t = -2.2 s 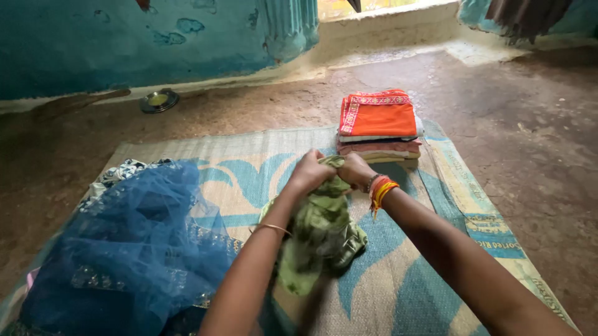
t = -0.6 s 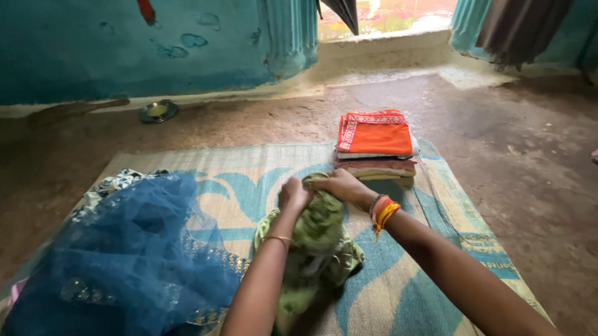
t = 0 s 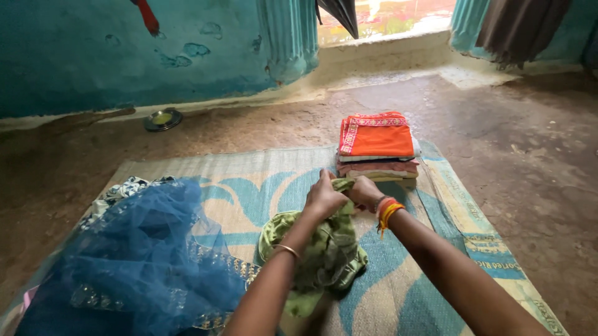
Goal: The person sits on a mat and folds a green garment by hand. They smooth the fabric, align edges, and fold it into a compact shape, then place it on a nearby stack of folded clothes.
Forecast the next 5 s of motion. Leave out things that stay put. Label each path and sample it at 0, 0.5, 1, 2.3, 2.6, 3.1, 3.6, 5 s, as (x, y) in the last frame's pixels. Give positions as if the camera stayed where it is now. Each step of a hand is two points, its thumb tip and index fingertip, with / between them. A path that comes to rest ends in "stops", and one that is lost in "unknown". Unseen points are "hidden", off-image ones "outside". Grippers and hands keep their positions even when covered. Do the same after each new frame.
left hand: (344, 201)/(332, 179) (319, 181)/(317, 176) (328, 180)/(327, 173) (345, 182)/(346, 176) (328, 185)/(327, 170) (345, 182)/(343, 174) (307, 174)/(306, 170) (329, 188)/(327, 172)
right hand: (343, 189)/(346, 196) (331, 181)/(336, 193) (339, 175)/(334, 174) (350, 180)/(351, 170) (341, 166)/(332, 160) (348, 198)/(351, 172) (324, 184)/(324, 183) (337, 178)/(331, 180)

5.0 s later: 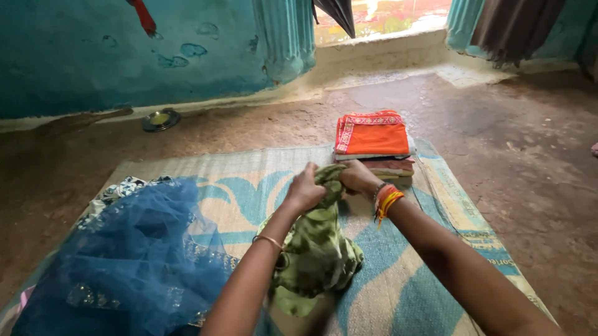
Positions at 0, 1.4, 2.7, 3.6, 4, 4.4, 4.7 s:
left hand: (329, 187)/(326, 171) (352, 187)/(345, 175) (314, 172)/(307, 168) (339, 179)/(339, 169) (322, 178)/(319, 166) (314, 176)/(320, 172) (335, 191)/(328, 180)
right hand: (337, 177)/(330, 179) (351, 181)/(358, 161) (317, 173)/(327, 162) (347, 185)/(348, 158) (332, 167)/(331, 171) (333, 184)/(334, 175) (336, 174)/(332, 177)

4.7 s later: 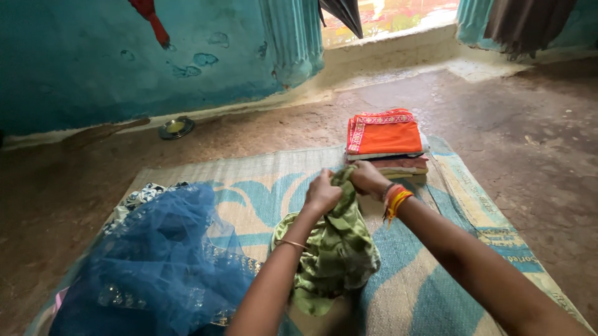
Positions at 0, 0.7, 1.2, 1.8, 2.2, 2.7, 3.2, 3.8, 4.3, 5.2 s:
left hand: (345, 192)/(338, 181) (317, 179)/(324, 168) (300, 175)/(303, 187) (328, 187)/(323, 174) (333, 179)/(334, 175) (309, 181)/(303, 171) (353, 197)/(348, 184) (339, 183)/(340, 178) (310, 182)/(309, 181) (349, 171)/(345, 166)
right hand: (346, 175)/(342, 178) (334, 179)/(336, 176) (330, 186)/(328, 182) (345, 176)/(343, 172) (349, 189)/(351, 178) (326, 182)/(323, 181) (354, 174)/(352, 180) (349, 189)/(348, 174) (328, 187)/(328, 178) (361, 177)/(366, 170)

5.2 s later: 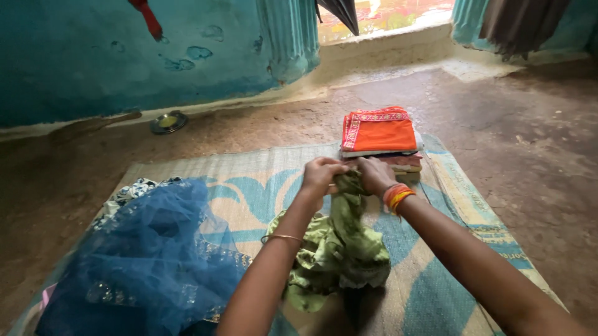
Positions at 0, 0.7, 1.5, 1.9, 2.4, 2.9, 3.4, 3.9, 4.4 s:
green tie-dye garment: (340, 243) (340, 239) (339, 238) (337, 237) (340, 231) (341, 220) (333, 224) (340, 213) (328, 227)
left hand: (345, 168)/(341, 163) (320, 173)/(320, 172) (311, 169)/(314, 170) (310, 162)/(314, 163) (317, 131)/(318, 127) (353, 203)/(345, 202) (340, 146)/(349, 139) (346, 215)/(338, 216) (318, 178)/(322, 175)
right hand: (356, 174)/(361, 168) (353, 165)/(350, 167) (356, 167)/(358, 171) (349, 162)/(354, 167) (358, 117)/(355, 125) (370, 83)/(365, 80) (340, 162)/(337, 125) (371, 112)/(368, 104) (348, 187)/(339, 149)

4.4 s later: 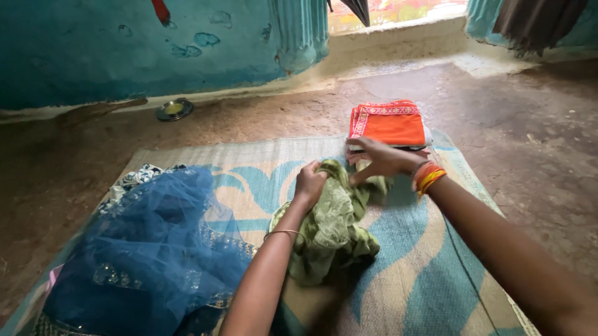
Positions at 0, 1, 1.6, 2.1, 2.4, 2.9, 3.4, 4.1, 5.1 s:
green tie-dye garment: (333, 220) (347, 201) (342, 215) (358, 189) (354, 210) (356, 251) (358, 245) (360, 253) (356, 234)
left hand: (325, 171)/(328, 167) (332, 158)/(332, 163) (329, 151)/(311, 151) (352, 194)/(336, 175) (336, 172)/(337, 182) (307, 156)/(314, 168) (319, 206)/(315, 207) (347, 204)/(342, 195) (324, 155)/(321, 158)
right hand: (355, 181)/(347, 142) (370, 135)/(374, 126) (341, 165)/(357, 166) (375, 114)/(377, 125) (362, 143)/(365, 138) (348, 218)/(352, 206) (330, 256)/(331, 263) (349, 181)/(345, 182) (353, 143)/(346, 144)

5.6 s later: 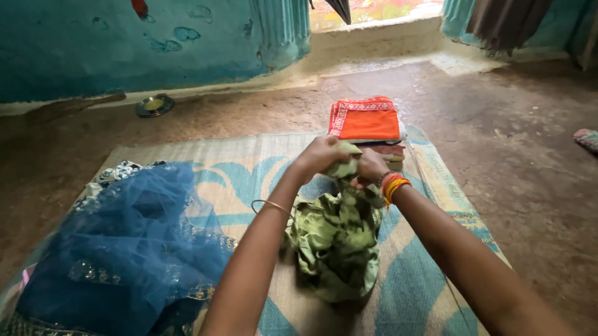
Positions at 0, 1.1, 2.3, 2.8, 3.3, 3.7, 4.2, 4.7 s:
green tie-dye garment: (340, 230) (350, 225) (358, 226) (355, 231) (357, 230) (351, 232) (355, 228) (349, 230)
left hand: (349, 153)/(348, 147) (310, 143)/(315, 159) (328, 151)/(322, 153) (325, 148)/(329, 141) (330, 163)/(324, 160) (335, 155)/(341, 153) (341, 159)/(338, 152) (329, 156)/(340, 153)
right hand: (355, 180)/(361, 160) (342, 158)/(333, 152) (345, 143)/(340, 138) (342, 172)/(341, 178) (353, 151)/(342, 153) (356, 162)/(355, 161) (362, 135)/(367, 142) (349, 169)/(352, 165)

